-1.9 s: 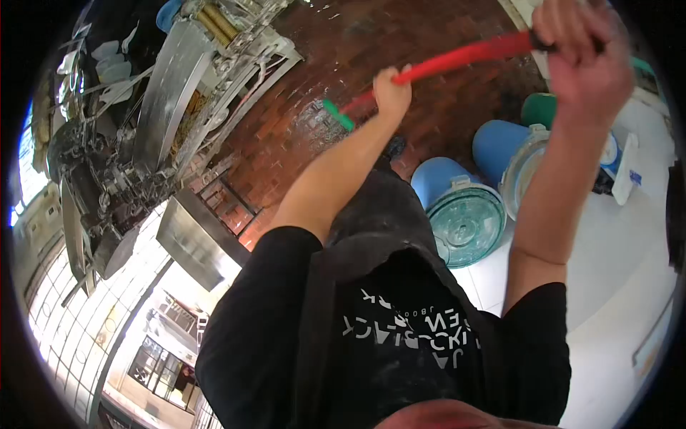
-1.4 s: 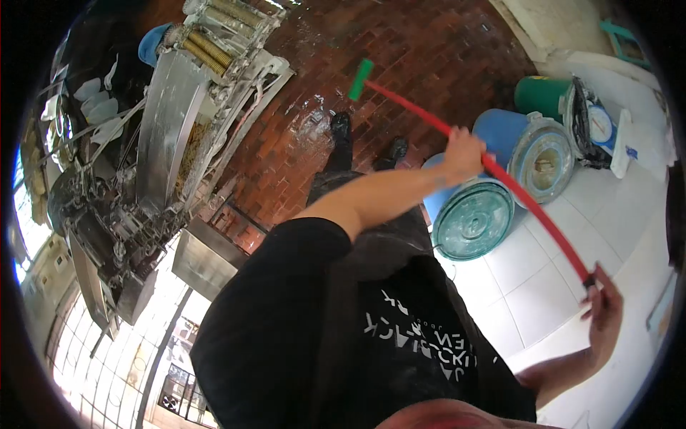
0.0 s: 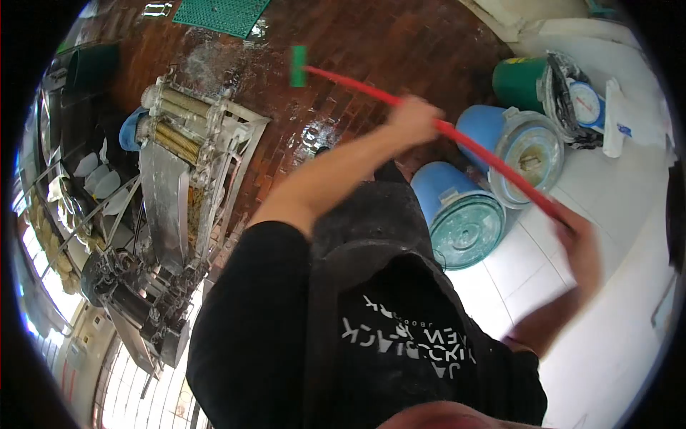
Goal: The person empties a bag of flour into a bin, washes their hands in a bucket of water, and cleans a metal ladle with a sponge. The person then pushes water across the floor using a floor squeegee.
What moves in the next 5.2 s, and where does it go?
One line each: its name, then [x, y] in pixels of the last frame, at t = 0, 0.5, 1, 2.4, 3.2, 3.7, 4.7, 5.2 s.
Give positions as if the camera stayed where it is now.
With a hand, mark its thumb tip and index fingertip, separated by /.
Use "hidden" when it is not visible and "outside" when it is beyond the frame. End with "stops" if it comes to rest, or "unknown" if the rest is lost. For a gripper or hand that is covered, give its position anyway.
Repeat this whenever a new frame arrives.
red-handled floor squeegee with green head: [394, 101] [477, 98] [528, 52] outside outside hidden hidden outside
left hand: [432, 128]/[428, 125] [454, 100]/[447, 97] [551, 92]/[545, 87] [393, 0]/outside outside outside unknown
right hand: [554, 225]/[552, 202] [566, 155]/[558, 140] [656, 168]/[653, 154] outside unknown

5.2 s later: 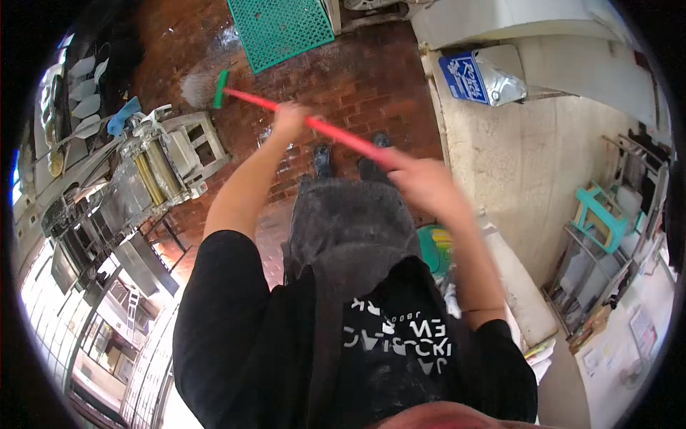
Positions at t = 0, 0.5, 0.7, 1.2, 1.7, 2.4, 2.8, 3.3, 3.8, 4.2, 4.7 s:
red-handled floor squeegee with green head: [316, 123] [481, 110] [367, 106] [248, 95] [210, 55] outside hidden hidden hidden hidden hidden
left hand: [319, 122]/[315, 118] [466, 118]/[459, 113] [364, 108]/[358, 107] [290, 110]/[286, 107] [242, 55]/[239, 56] outside unknown
right hand: [403, 182]/[395, 160] [597, 188]/[593, 159] [474, 171]/[463, 145] [336, 166]/[327, 137] [202, 54]/[209, 36] outside unknown

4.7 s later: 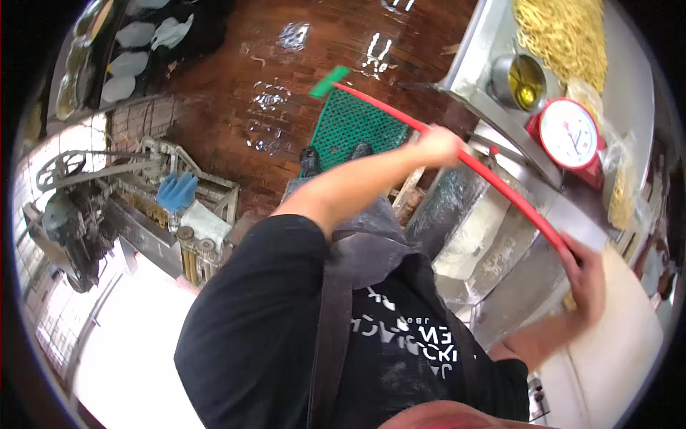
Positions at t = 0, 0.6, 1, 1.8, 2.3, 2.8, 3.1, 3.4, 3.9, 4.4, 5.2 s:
red-handled floor squeegee with green head: [467, 159] [273, 129] [211, 208] [118, 108] [110, 125] [107, 128] [122, 121] [127, 122] [109, 139] [130, 125] [107, 124]
left hand: [450, 158]/[447, 155] [315, 116]/[300, 120] [238, 187]/[238, 195] [140, 89]/[139, 98] [120, 118]/[116, 121] [115, 117]/[118, 123] [133, 111]/[134, 115] [137, 109]/[140, 113] [119, 130]/[120, 137] [142, 114]/[143, 120] [121, 115]/[121, 120]
right hand: [558, 247]/[560, 232] [407, 188]/[360, 123] [183, 183]/[189, 184] [101, 87]/[102, 76] [115, 123]/[119, 117] [113, 125]/[120, 122] [134, 115]/[141, 111] [135, 115]/[142, 111] [115, 133]/[121, 132] [137, 116]/[145, 110] [121, 128]/[127, 129]

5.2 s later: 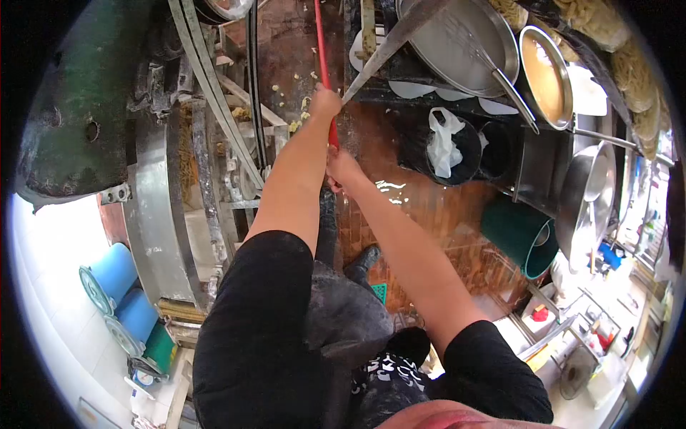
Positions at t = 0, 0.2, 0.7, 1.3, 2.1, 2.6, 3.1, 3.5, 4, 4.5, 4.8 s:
red-handled floor squeegee with green head: [324, 71] [342, 141] [341, 115] [358, 199] [367, 205] [304, 92] [379, 218] [327, 166] [388, 232] [339, 174] [333, 176]
left hand: [338, 99]/[325, 95] [356, 170]/[348, 163] [367, 138]/[346, 131] [390, 250]/[374, 239] [398, 250]/[382, 237] [325, 109]/[306, 105] [399, 238]/[385, 232] [335, 173]/[320, 171] [397, 237]/[382, 233] [338, 173]/[324, 173] [330, 176]/[318, 177]
right hand: [332, 157]/[330, 170] [370, 251]/[368, 259] [372, 223]/[374, 226] [409, 331]/[411, 337] [424, 358]/[424, 357] [347, 177]/[349, 183] [432, 323]/[434, 330] [368, 264]/[371, 268] [435, 322]/[435, 325] [373, 265]/[375, 270] [369, 269]/[372, 272]

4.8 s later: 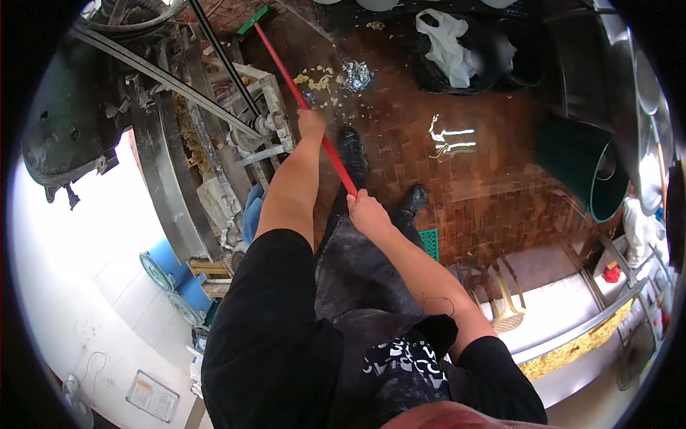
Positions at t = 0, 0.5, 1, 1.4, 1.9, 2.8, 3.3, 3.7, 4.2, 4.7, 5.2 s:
red-handled floor squeegee with green head: [302, 103] [356, 135] [393, 164] [430, 218] [445, 182] [463, 246] [406, 211] [407, 207] [416, 236] [475, 260] [398, 236]
left hand: [315, 108]/[304, 112] [373, 140]/[358, 136] [406, 171]/[392, 167] [446, 219]/[433, 217] [447, 181]/[436, 165] [462, 279]/[461, 276] [399, 197]/[394, 190] [415, 234]/[412, 228] [411, 224]/[402, 218] [465, 249]/[457, 241] [389, 227]/[384, 220]
right hand: [351, 196]/[362, 201] [420, 243]/[427, 246] [459, 276]/[463, 279] [480, 329]/[485, 333] [463, 291]/[465, 291] [483, 361]/[482, 367] [439, 294]/[443, 296] [455, 320]/[454, 324] [453, 319]/[456, 317] [512, 338]/[513, 331] [443, 307]/[445, 291]

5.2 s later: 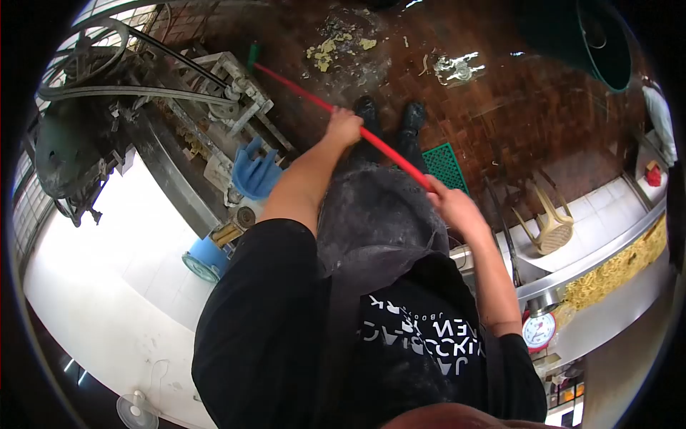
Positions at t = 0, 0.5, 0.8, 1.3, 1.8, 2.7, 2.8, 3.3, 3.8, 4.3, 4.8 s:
red-handled floor squeegee with green head: [363, 132] [393, 93] [354, 93] [345, 129] [383, 137] [426, 123] [439, 120] [414, 130] [399, 117] [420, 220] [481, 274]
left hand: [362, 132]/[356, 127] [385, 92]/[382, 87] [359, 88]/[351, 85] [368, 117]/[355, 116] [391, 138]/[385, 133] [445, 117]/[431, 119] [459, 118]/[445, 117] [426, 127]/[418, 116] [411, 106]/[402, 97] [427, 184]/[412, 181] [485, 221]/[469, 219]
right hand: [433, 194]/[431, 175] [493, 184]/[491, 159] [436, 159]/[436, 140] [442, 199]/[439, 174] [496, 229]/[492, 197] [592, 221]/[591, 180] [619, 281]/[629, 229] [512, 273]/[520, 247] [478, 255]/[483, 231] [479, 322]/[483, 307] [512, 369]/[519, 359]

